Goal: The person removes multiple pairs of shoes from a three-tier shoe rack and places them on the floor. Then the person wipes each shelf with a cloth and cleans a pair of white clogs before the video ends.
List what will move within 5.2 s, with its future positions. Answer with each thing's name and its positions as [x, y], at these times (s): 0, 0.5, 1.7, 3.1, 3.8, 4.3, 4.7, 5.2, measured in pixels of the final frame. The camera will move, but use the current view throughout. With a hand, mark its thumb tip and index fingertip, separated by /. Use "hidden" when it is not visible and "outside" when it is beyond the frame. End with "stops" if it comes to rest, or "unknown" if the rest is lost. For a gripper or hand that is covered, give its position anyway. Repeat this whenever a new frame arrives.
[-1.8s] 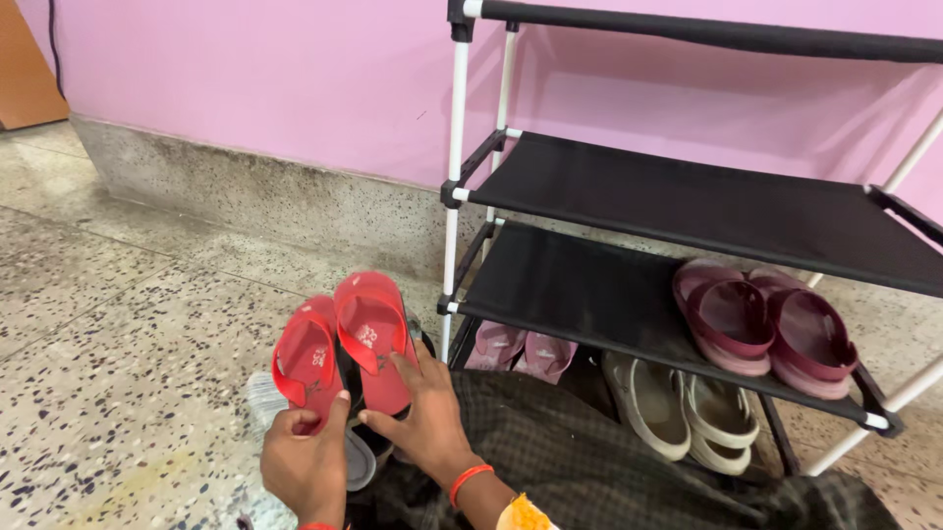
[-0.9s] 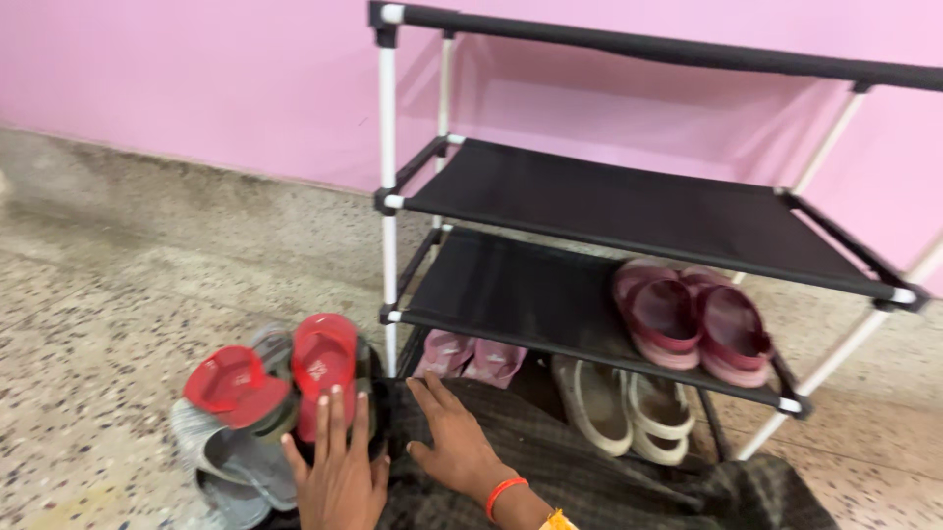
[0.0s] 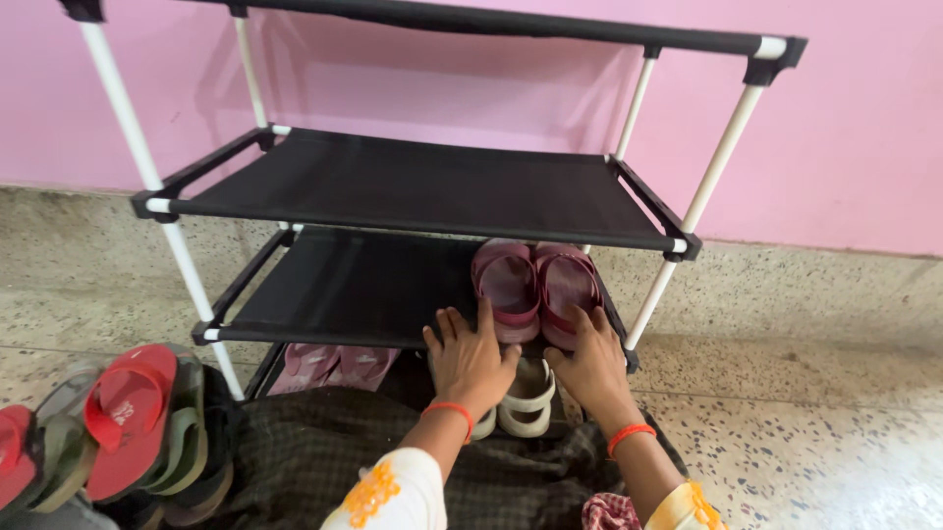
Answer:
maroon strap sandal: [505, 289] [501, 288] [320, 341] [9, 400] [54, 396] stops
maroon strap sandal: [569, 291] [563, 292] [409, 357] [76, 380] [132, 364] [145, 361] stops
left hand: [516, 348]/[480, 296] [528, 339]/[499, 303] [347, 443]/[300, 433] [37, 443]/outside [141, 450]/[50, 404] [212, 511]/[190, 417] [312, 503]/[296, 424] [333, 467]/[323, 408]
right hand: [549, 355]/[572, 304] [538, 337]/[572, 302] [381, 469]/[427, 435] [64, 479]/[102, 424] [140, 443]/[204, 368] [216, 476]/[248, 402] [339, 472]/[363, 410] [363, 465]/[375, 414]

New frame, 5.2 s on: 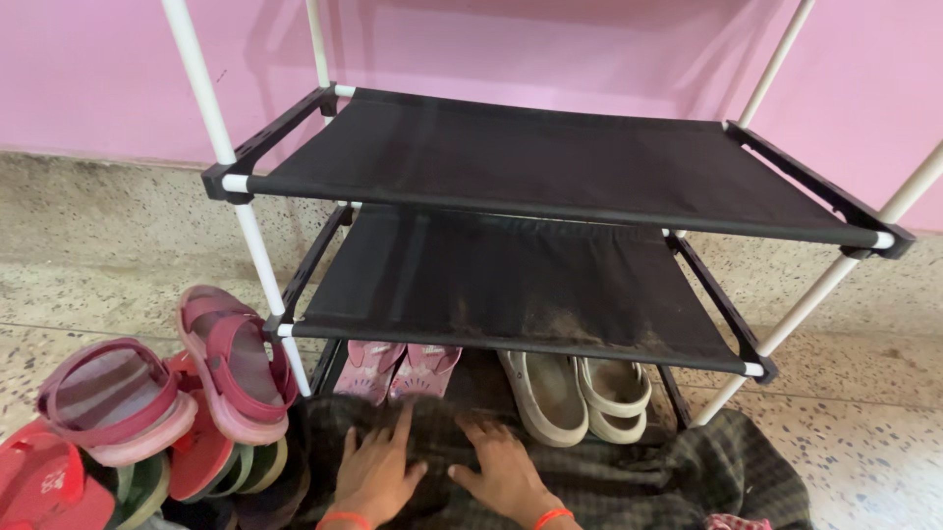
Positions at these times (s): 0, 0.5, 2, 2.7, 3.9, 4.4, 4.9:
pink patterned flip-flop: [368, 370] [366, 361] [363, 490] [225, 525] [126, 369] stops
pink patterned flip-flop: [424, 371] [421, 370] [447, 450] [338, 440] [217, 330] stops
left hand: [419, 473]/[401, 405] [376, 389]/[365, 372] outside outside [151, 428]/[19, 399] [286, 477]/[223, 401] outside/[420, 440]
right hand: [455, 472]/[462, 414] [426, 401]/[433, 383] [480, 524]/[473, 489] outside/[391, 507] [201, 408]/[228, 358] [295, 440]/[318, 394] [509, 466]/[516, 405]

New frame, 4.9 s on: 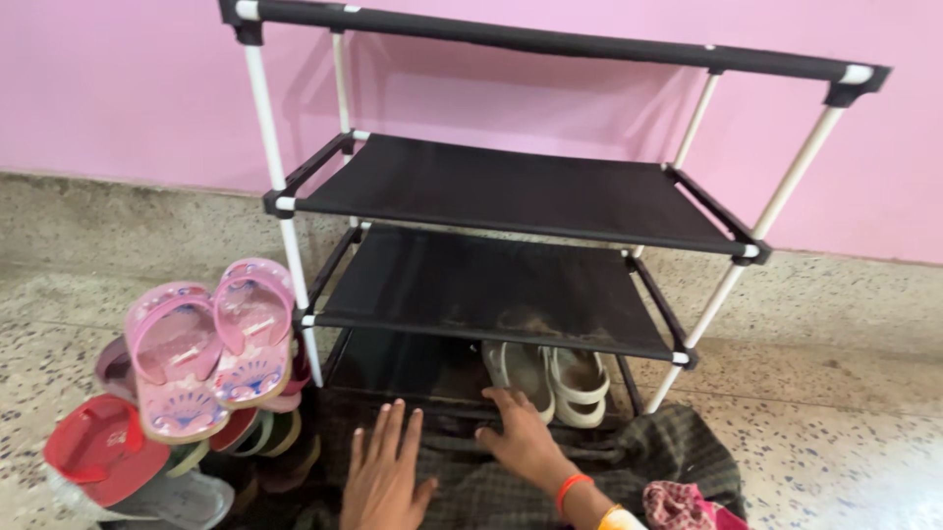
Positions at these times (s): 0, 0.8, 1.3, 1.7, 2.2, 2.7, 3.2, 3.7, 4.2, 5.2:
white clog: [519, 375] [519, 375] [518, 381] [465, 398] [346, 412] [194, 429] [140, 336] [151, 311] [158, 318] [158, 318]
white clog: [578, 386] [578, 386] [579, 387] [544, 396] [456, 453] [313, 369] [235, 310] [245, 293] [250, 312] [250, 312]
red and white checked cloth: [688, 508] [688, 508] [688, 508] [688, 508] [688, 508] [688, 508] [688, 508] [688, 508] [688, 508] [673, 523]
left hand: [432, 484]/[411, 412] [550, 428]/[523, 388] [542, 415]/[529, 414] [485, 460]/[466, 453] unknown
right hand: [480, 434]/[488, 389] [579, 435]/[588, 381] [570, 422]/[604, 385] [544, 447]/[576, 403] outside/[503, 478] [328, 515]/[363, 423] [221, 389]/[241, 323] [233, 372]/[248, 293] [268, 387]/[285, 310] [666, 519]/[671, 477]

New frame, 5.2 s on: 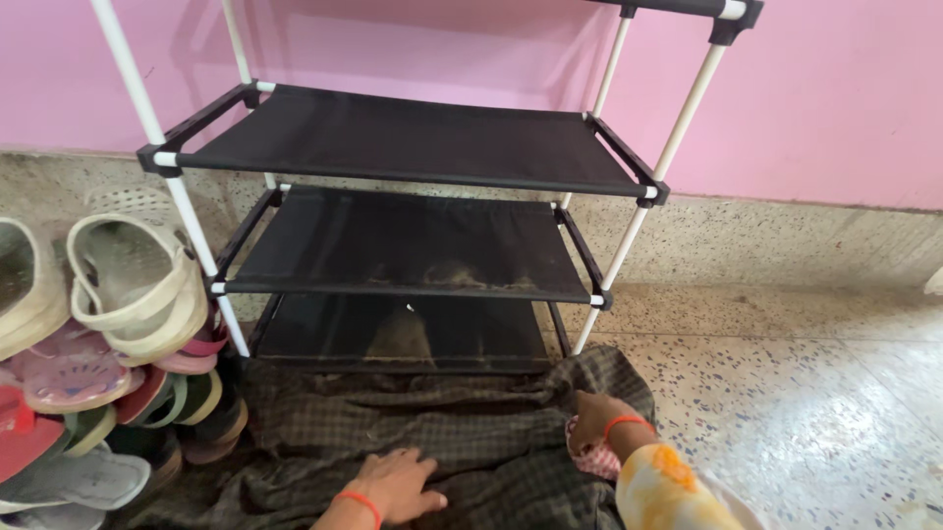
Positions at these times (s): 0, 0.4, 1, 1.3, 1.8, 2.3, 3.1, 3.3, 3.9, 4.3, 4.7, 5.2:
red and white checked cloth: [592, 450] [539, 396] [504, 460] [485, 410] [472, 356] [488, 343] [506, 339] [394, 349] [452, 385] [452, 424] [444, 411] [425, 411]
left hand: [439, 512]/[429, 474] [431, 503]/[436, 491] [434, 494]/[429, 483] [411, 473]/[402, 448] [332, 429]/[317, 379] [347, 413]/[322, 370] [337, 403]/[309, 370] [329, 409]/[293, 373] [337, 398]/[338, 391] [344, 393]/[337, 381] [346, 383]/[332, 363] [366, 399]/[350, 372]
right hand: [580, 447]/[587, 409] [551, 385]/[544, 361] [484, 474]/[467, 455] [462, 409]/[456, 392] [470, 336]/[474, 327] [473, 341]/[477, 325] [472, 337]/[492, 326] [388, 355]/[375, 331] [439, 368]/[438, 361] [441, 401]/[448, 388] [439, 396]/[447, 379] [409, 406]/[415, 377]

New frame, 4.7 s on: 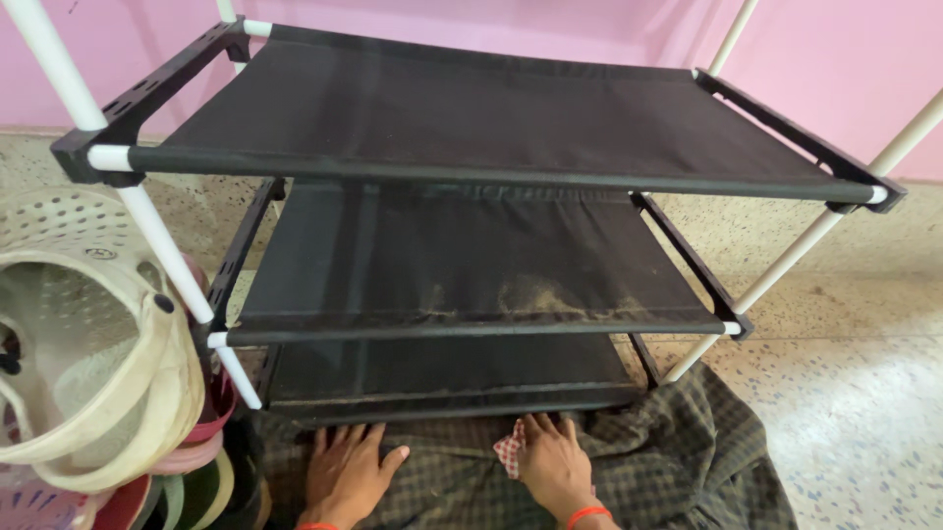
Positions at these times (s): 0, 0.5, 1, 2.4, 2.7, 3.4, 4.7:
red and white checked cloth: [511, 449] [494, 457] [545, 423] [369, 389] [414, 381] [300, 416] [451, 381]
left hand: [407, 444]/[381, 411] [438, 467]/[407, 424] [367, 420]/[363, 415] [397, 447]/[339, 401] [391, 451]/[340, 403] [324, 414]/[270, 394] [374, 436]/[346, 401]
right hand: [521, 447]/[526, 419] [492, 468]/[493, 426] [556, 378]/[549, 386] [393, 370]/[407, 366] [430, 346]/[432, 346] [308, 408]/[299, 404] [469, 412]/[445, 390]

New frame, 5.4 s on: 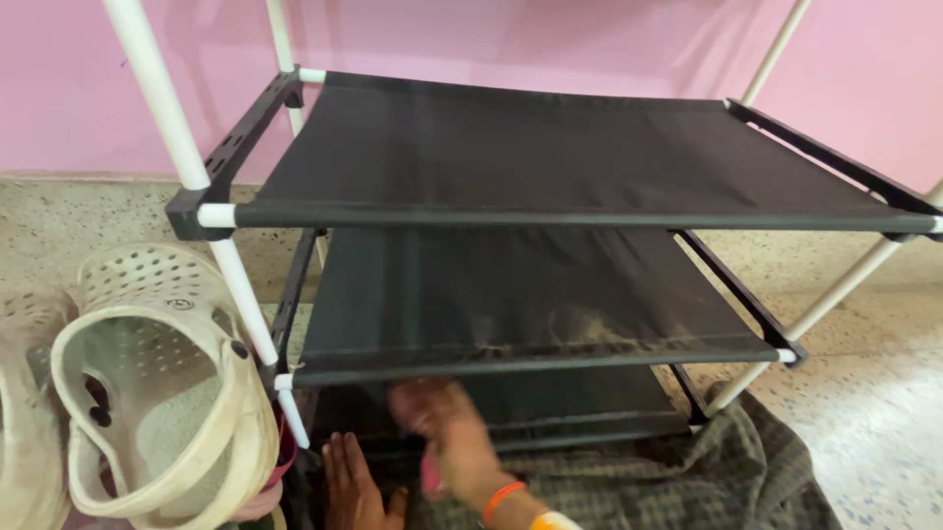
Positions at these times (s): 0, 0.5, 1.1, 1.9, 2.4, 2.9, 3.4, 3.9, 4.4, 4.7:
red and white checked cloth: [417, 417] [575, 418] [467, 472] [518, 405] [560, 398] [580, 401] [599, 403] [491, 412] [374, 421] [418, 415]
left hand: [400, 492]/[347, 437] [422, 473]/[382, 430] [444, 458]/[448, 440] [413, 495]/[367, 451] [385, 454]/[336, 435] [377, 440]/[357, 431] [369, 438]/[357, 430] [373, 421]/[361, 428] [355, 425]/[344, 419] [354, 434]/[340, 428]
right hand: [435, 399]/[419, 388] [562, 363]/[557, 369] [513, 479]/[513, 405] [540, 374]/[534, 376] [576, 363]/[558, 369] [419, 378]/[405, 393] [602, 365]/[594, 377] [427, 386]/[415, 393] [399, 415]/[394, 423] [401, 374]/[394, 375]

